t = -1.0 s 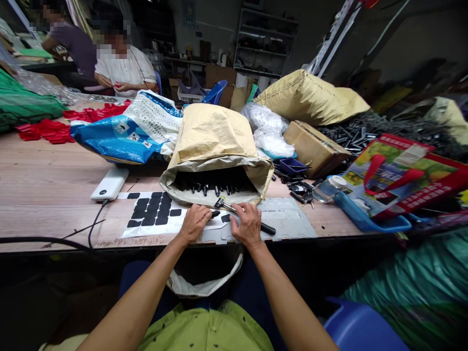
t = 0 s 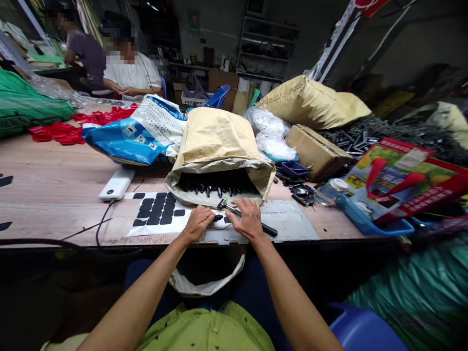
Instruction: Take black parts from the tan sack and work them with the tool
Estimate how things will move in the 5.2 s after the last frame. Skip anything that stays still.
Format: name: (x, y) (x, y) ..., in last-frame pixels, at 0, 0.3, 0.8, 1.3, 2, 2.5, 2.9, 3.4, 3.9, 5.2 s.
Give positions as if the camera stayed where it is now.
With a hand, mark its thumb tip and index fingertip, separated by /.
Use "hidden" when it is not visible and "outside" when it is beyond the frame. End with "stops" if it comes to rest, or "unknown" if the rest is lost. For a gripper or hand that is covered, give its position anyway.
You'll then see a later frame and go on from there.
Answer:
small hammer with black grip: (247, 218) (248, 218) (248, 219) (247, 219) (248, 221) (248, 214) (248, 229) (241, 233) (250, 219) (251, 219)
black plastic part: (216, 218) (216, 217) (214, 268) hidden hidden hidden hidden hidden hidden hidden
black plastic part: hidden hidden hidden hidden (215, 190) (221, 217) stops
left hand: (214, 215)/(216, 222) (214, 213)/(216, 221) (213, 267)/(212, 270) (209, 266)/(207, 269) (217, 196)/(214, 194) (221, 220)/(221, 215) (221, 219)/(219, 215) (221, 218)/(217, 215) (218, 218)/(219, 215) (221, 218)/(221, 218)
right hand: (226, 214)/(230, 206) (233, 212)/(235, 211) (233, 212)/(235, 211) (233, 213)/(235, 211) (235, 216)/(235, 213) (241, 209)/(241, 206) (241, 220)/(236, 210) (232, 224)/(227, 215) (241, 209)/(236, 206) (223, 220)/(224, 219)

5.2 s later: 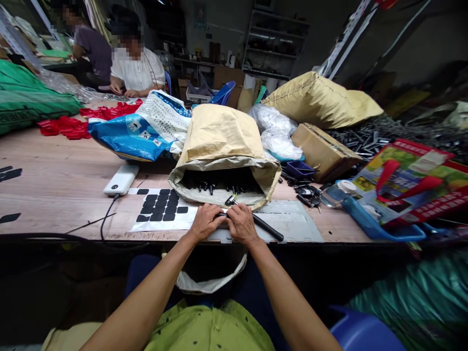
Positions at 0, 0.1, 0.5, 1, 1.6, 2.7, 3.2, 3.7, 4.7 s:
black plastic part: hidden hidden hidden hidden hidden hidden (203, 181) (220, 214) (219, 214)
left hand: (225, 217)/(224, 217) (225, 218)/(225, 219) (223, 216)/(227, 213) (224, 216)/(229, 211) (220, 215)/(222, 216) (205, 187)/(205, 190) (207, 187)/(203, 184) (220, 216)/(220, 212) (219, 216)/(220, 213)
right hand: (227, 219)/(228, 218) (227, 220)/(229, 220) (226, 218)/(228, 220) (223, 220)/(226, 217) (233, 215)/(236, 207) (240, 211)/(241, 207) (242, 211)/(243, 207) (246, 210)/(244, 206) (242, 215)/(237, 208)

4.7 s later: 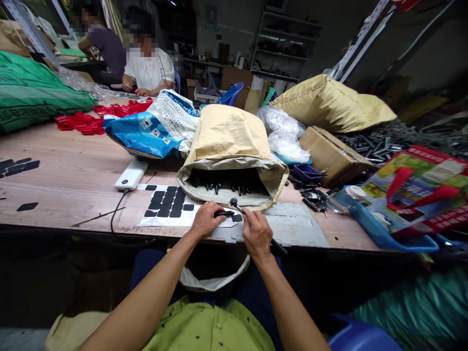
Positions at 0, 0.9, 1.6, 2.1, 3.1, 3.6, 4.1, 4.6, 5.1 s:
small hammer with black grip: (255, 226) (257, 222) (258, 222) (258, 222) (258, 221) (259, 222) (256, 232) (249, 234) (257, 219)
black plastic part: hidden hidden hidden hidden (218, 193) (224, 216) stops
left hand: (224, 215)/(224, 212) (221, 207)/(220, 219) (218, 208)/(217, 220) (209, 264)/(205, 268) (218, 198)/(215, 198) (227, 219)/(225, 215) (224, 216)/(226, 211) (224, 217)/(224, 213) (221, 219)/(222, 213)

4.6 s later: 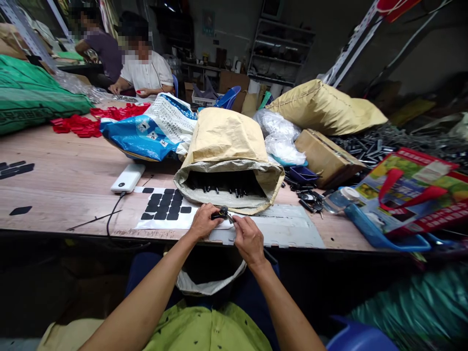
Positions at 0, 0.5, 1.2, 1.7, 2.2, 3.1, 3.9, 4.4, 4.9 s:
small hammer with black grip: (246, 235) (254, 221) (255, 220) (255, 220) (255, 221) (255, 221) (253, 227) (250, 232) (257, 222)
black plastic part: (219, 214) (220, 216) (218, 217) (224, 239) hidden hidden hidden hidden hidden
black plastic part: hidden hidden hidden hidden hidden (211, 185) (221, 217) stops
left hand: (222, 218)/(221, 215) (218, 220)/(220, 215) (218, 221)/(219, 215) (224, 242)/(228, 240) (204, 268)/(205, 267) (214, 190)/(211, 188) (223, 220)/(222, 215) stops
right hand: (238, 222)/(233, 215) (246, 210)/(242, 207) (244, 212)/(243, 208) (243, 213)/(243, 209) (243, 213)/(244, 209) (243, 213)/(243, 209) (246, 216)/(242, 208) (240, 222)/(235, 213) (247, 209)/(243, 204)

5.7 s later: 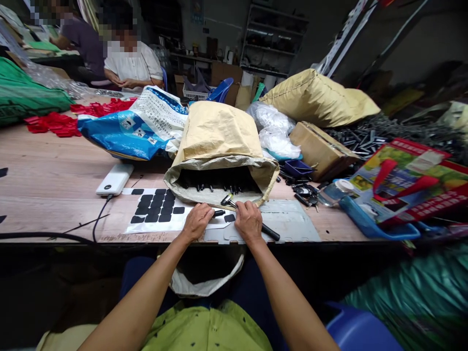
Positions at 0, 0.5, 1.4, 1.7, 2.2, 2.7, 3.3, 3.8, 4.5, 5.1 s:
small hammer with black grip: (249, 217) (250, 218) (250, 218) (250, 218) (250, 218) (250, 218) (247, 224) (241, 230) (246, 216) (246, 216)
left hand: (214, 209)/(213, 219) (214, 208)/(213, 219) (210, 271)/(210, 270) (202, 186)/(199, 184) (192, 187)/(188, 182) (215, 216)/(217, 210) (217, 217)/(215, 212) (217, 216)/(215, 212) (214, 215)/(216, 213) (213, 207)/(211, 216)
right hand: (239, 209)/(237, 205) (238, 210)/(237, 205) (238, 210)/(237, 206) (238, 210)/(238, 207) (237, 210)/(238, 207) (237, 210)/(238, 206) (238, 211)/(233, 205) (230, 218)/(225, 209) (234, 206)/(231, 203) (234, 207)/(232, 203)

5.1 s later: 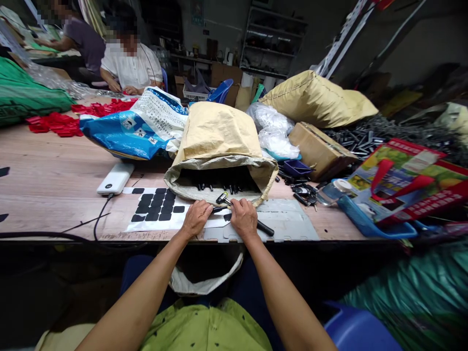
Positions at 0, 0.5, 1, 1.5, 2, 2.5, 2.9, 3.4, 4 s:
black plastic part: (217, 209) (216, 207) (217, 214) (217, 215) (225, 216) hidden hidden hidden hidden
left hand: (212, 206)/(211, 215) (210, 204)/(209, 215) (215, 208)/(212, 217) (214, 208)/(215, 217) (217, 213)/(217, 215) (195, 263)/(194, 266) (219, 241)/(217, 249) (195, 183)/(190, 184) (211, 215)/(211, 211)
right hand: (234, 206)/(232, 203) (234, 207)/(232, 202) (216, 219)/(218, 211) (220, 217)/(223, 217) (241, 205)/(237, 200) (235, 204)/(236, 207) stops

